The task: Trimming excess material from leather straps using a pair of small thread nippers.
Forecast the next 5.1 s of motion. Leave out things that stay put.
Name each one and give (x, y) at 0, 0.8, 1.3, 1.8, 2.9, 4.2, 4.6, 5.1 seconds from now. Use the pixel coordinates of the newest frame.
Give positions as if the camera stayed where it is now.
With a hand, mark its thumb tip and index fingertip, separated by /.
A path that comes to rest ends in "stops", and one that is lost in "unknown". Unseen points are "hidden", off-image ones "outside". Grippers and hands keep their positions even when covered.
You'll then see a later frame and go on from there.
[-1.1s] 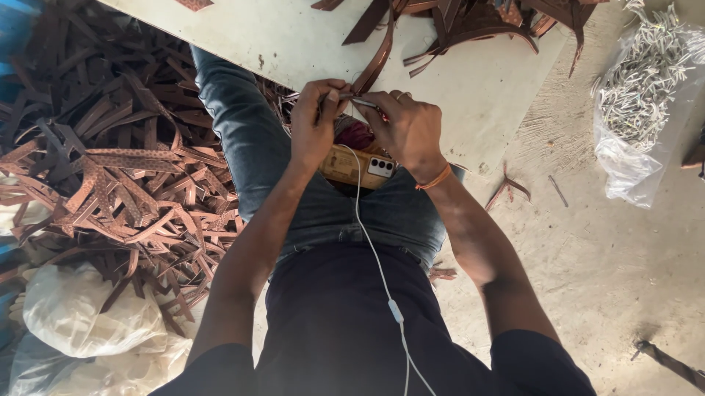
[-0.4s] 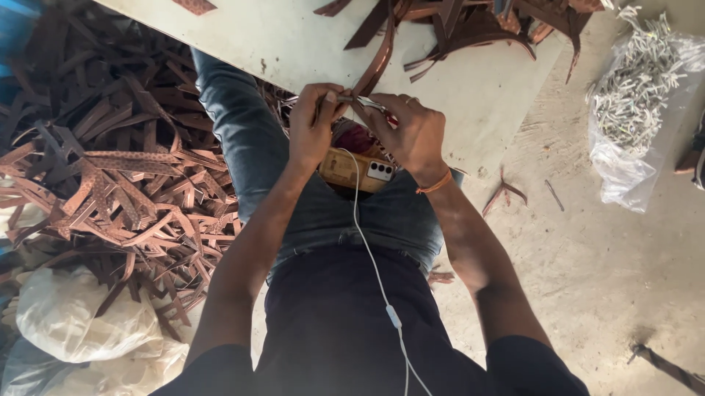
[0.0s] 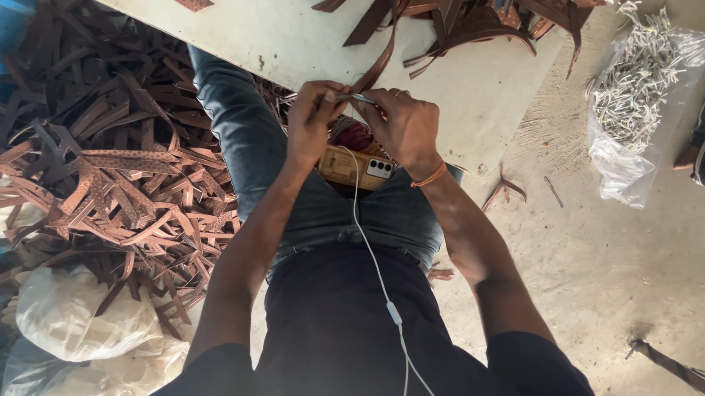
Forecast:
red thread nippers: (367, 101) (312, 155) (422, 178) (466, 168) (451, 195) (433, 215) stops
brown leather strap: (371, 72) (278, 119) hidden hidden hidden hidden hidden hidden
left hand: (332, 94)/(340, 90) (293, 130)/(299, 126) (314, 116)/(317, 112) (413, 205)/(421, 180) (419, 236)/(410, 177) (414, 179)/(422, 167) (416, 189)/(422, 170) (416, 191)/(423, 175)
right hand: (359, 103)/(366, 95) (294, 155)/(284, 112) (446, 148)/(408, 141) (531, 165)/(481, 111) (512, 188)/(451, 141) (456, 190)/(407, 177) stops

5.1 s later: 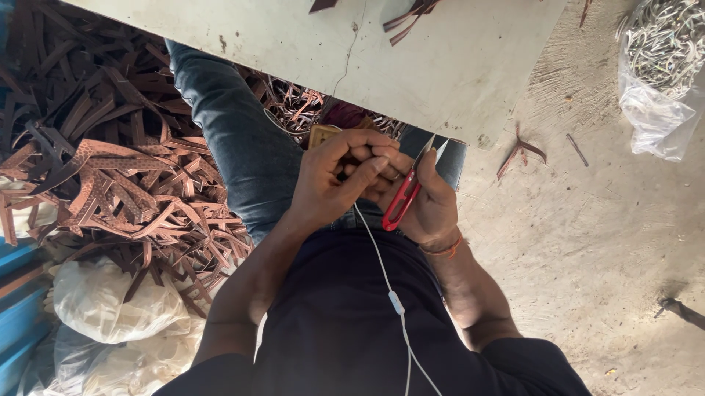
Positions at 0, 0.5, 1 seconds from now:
red thread nippers: (412, 186) (407, 184) (414, 171)
left hand: (381, 159)/(387, 140) (389, 166)/(381, 134) (327, 144)/(350, 115)
right hand: (436, 151)/(376, 147) (433, 150)/(373, 143) (482, 153)/(393, 113)

